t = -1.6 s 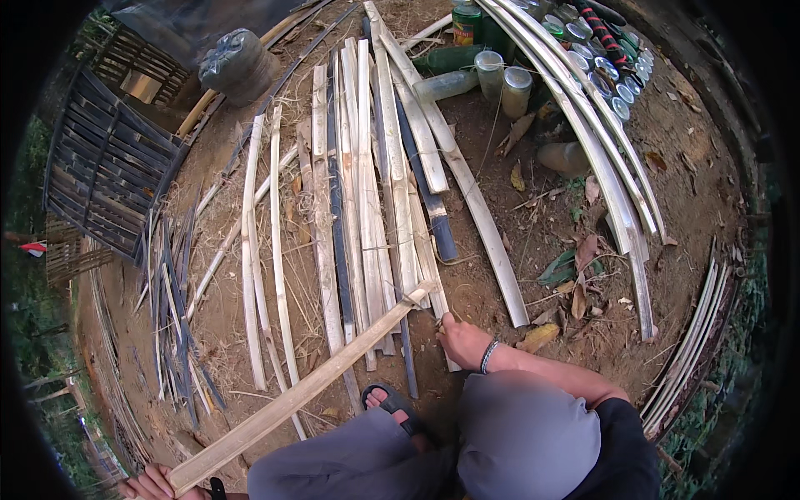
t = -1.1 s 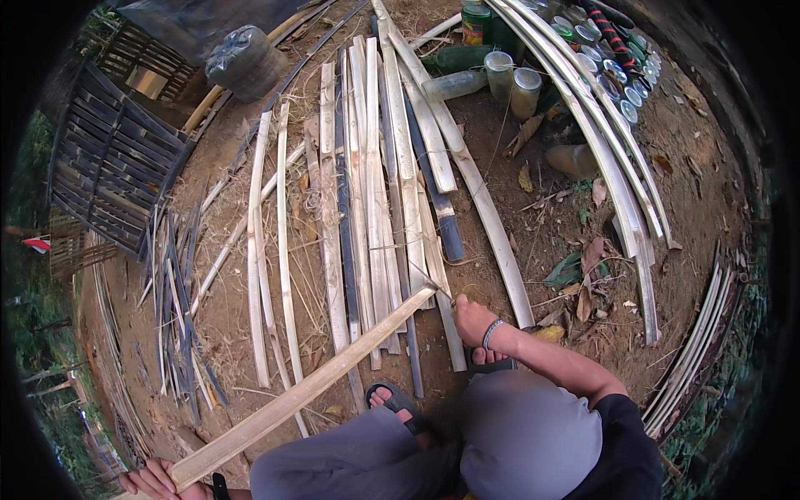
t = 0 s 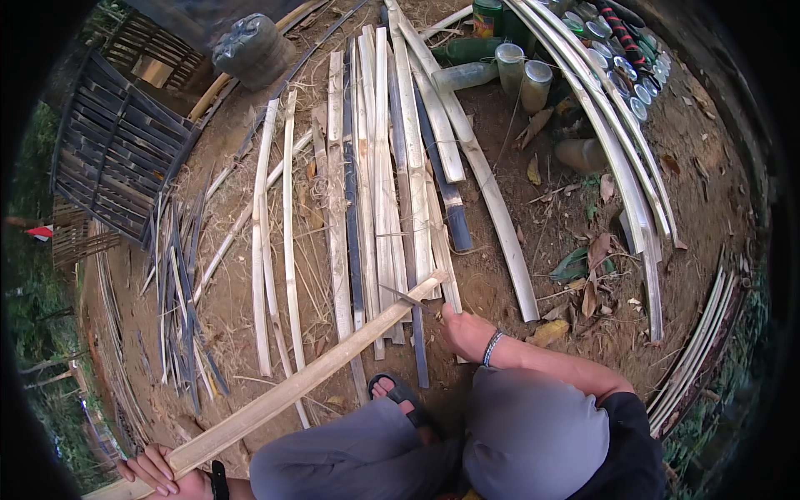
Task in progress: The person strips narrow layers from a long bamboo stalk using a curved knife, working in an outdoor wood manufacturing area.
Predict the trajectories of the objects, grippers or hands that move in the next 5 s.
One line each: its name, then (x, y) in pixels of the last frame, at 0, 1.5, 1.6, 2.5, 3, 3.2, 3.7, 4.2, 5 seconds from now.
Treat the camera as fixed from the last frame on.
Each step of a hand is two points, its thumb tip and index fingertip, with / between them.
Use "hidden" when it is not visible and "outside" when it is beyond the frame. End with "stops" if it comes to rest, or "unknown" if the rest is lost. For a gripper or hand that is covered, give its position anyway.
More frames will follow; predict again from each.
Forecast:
long pale bamboo strip: (298, 385) (300, 386) (299, 387) (293, 387) (297, 391) (298, 391) (303, 395) (308, 405) (243, 453)
curved knife with yellow handle: (418, 304) (439, 294) (453, 285) (427, 303) (416, 310) (439, 299) (454, 288) (451, 291) (451, 263)
left hand: outside/(131, 473) outside/(133, 480) outside/(132, 480) outside/(133, 481) outside/(134, 485) outside/(137, 492) outside unknown
right hand: (453, 322)/(456, 316) (460, 310)/(467, 307) (464, 306)/(472, 304) (449, 327)/(457, 319) (448, 325)/(456, 318) (455, 317)/(464, 313) (467, 310)/(476, 307) (475, 311)/(480, 307) (457, 293)/(471, 286)

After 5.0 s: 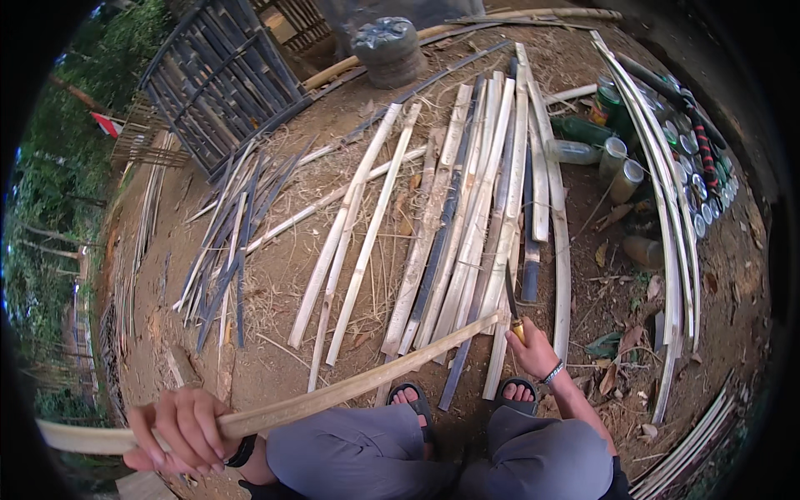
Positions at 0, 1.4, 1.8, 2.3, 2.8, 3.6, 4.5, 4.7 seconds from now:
long pale bamboo strip: (306, 404) (163, 124) (169, 134) (154, 129) (149, 123) (172, 152) (155, 145) (133, 137)
curved knife with yellow handle: (512, 306) (451, 191) (445, 155) (425, 148) (391, 148) (481, 129) (531, 129) (556, 200)
left hand: (130, 463)/(152, 445) (110, 142)/(125, 121) (106, 156)/(119, 137) (119, 132)/(135, 116) (124, 121)/(145, 101) (106, 150)/(124, 133) (96, 123)/(144, 88) (89, 131)/(129, 102)
right hand: (509, 333)/(521, 332) (474, 238)/(500, 207) (476, 217)/(512, 201) (465, 221)/(491, 187) (433, 222)/(458, 179) (512, 222)/(552, 180) (543, 231)/(575, 175) (503, 243)/(524, 193)

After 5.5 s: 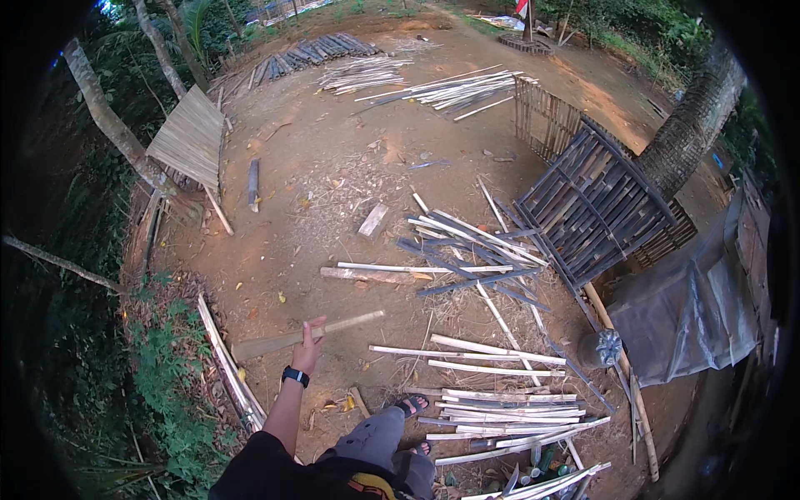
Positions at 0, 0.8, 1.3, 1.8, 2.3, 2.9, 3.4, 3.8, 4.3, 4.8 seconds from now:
long pale bamboo strip: (312, 332) (239, 312) (265, 238) (259, 241) (317, 140) (372, 149) (415, 165) (435, 171) (459, 231) (473, 242)
curved knife with yellow handle: (511, 482) (491, 397) (446, 365) (449, 245) (379, 282) (343, 342) (315, 314) (288, 284) (407, 323) (421, 376)
left hand: (303, 324)/(322, 323) (213, 324)/(225, 314) (231, 250)/(250, 248) (238, 244)/(255, 249) (300, 128)/(306, 144) (347, 133)/(361, 147) (401, 134)/(406, 156) (435, 149)/(433, 169) (445, 204)/(451, 221) (442, 213)/(452, 226)
right hand: (495, 480)/(512, 481) (477, 410)/(479, 415) (437, 363)/(439, 377) (439, 255)/(447, 263) (363, 272)/(358, 284) (330, 324)/(324, 330) (307, 301)/(301, 302) (289, 270)/(284, 270) (401, 320)/(397, 325) (419, 366)/(414, 369)

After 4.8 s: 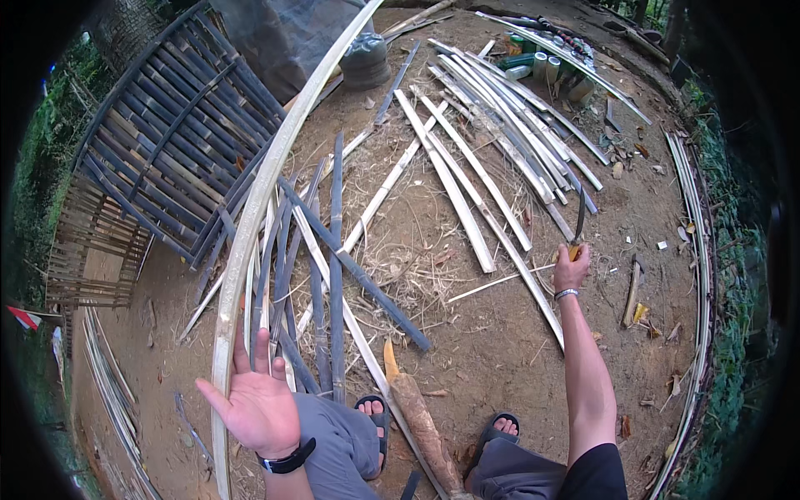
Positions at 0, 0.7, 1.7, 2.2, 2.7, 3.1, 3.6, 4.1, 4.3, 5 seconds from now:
long pale bamboo strip: (250, 225) (262, 348) (300, 376) (238, 414) (270, 383) (263, 385) (207, 421) (267, 399) (272, 401) (285, 376)
curved knife with yellow handle: (579, 227) (604, 226) (600, 229) (608, 226) (624, 280) (628, 299) (557, 331) (463, 432) (419, 417) (389, 381)
left hand: (200, 374)/(224, 323) (211, 359)/(266, 329) (260, 365)/(272, 329) (183, 398)/(191, 371) (278, 371)/(279, 340) (257, 362)/(290, 370) (178, 389)/(222, 422) (198, 364)/(241, 392) (153, 384)/(189, 358) (142, 368)/(184, 355)
right hand: (564, 247)/(572, 252) (583, 243)/(586, 251) (593, 254)/(600, 263) (596, 247)/(603, 255) (606, 295)/(609, 302) (616, 317)/(624, 319) (535, 376)/(544, 375) (442, 453)/(451, 449) (402, 440)/(416, 433) (397, 407)/(410, 406)

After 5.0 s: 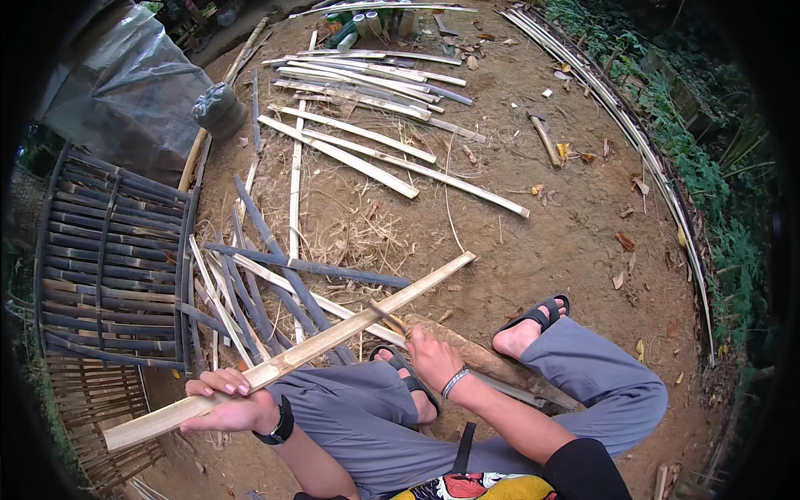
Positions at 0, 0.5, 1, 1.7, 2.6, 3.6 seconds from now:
curved knife with yellow handle: (395, 322) (439, 290) (443, 289) (446, 286) (452, 281) (422, 297)
right hand: (417, 338)/(428, 332) (433, 315)/(444, 313) (439, 309)/(448, 307) (442, 304)/(452, 300) (451, 297)/(460, 293) (431, 317)/(441, 312)

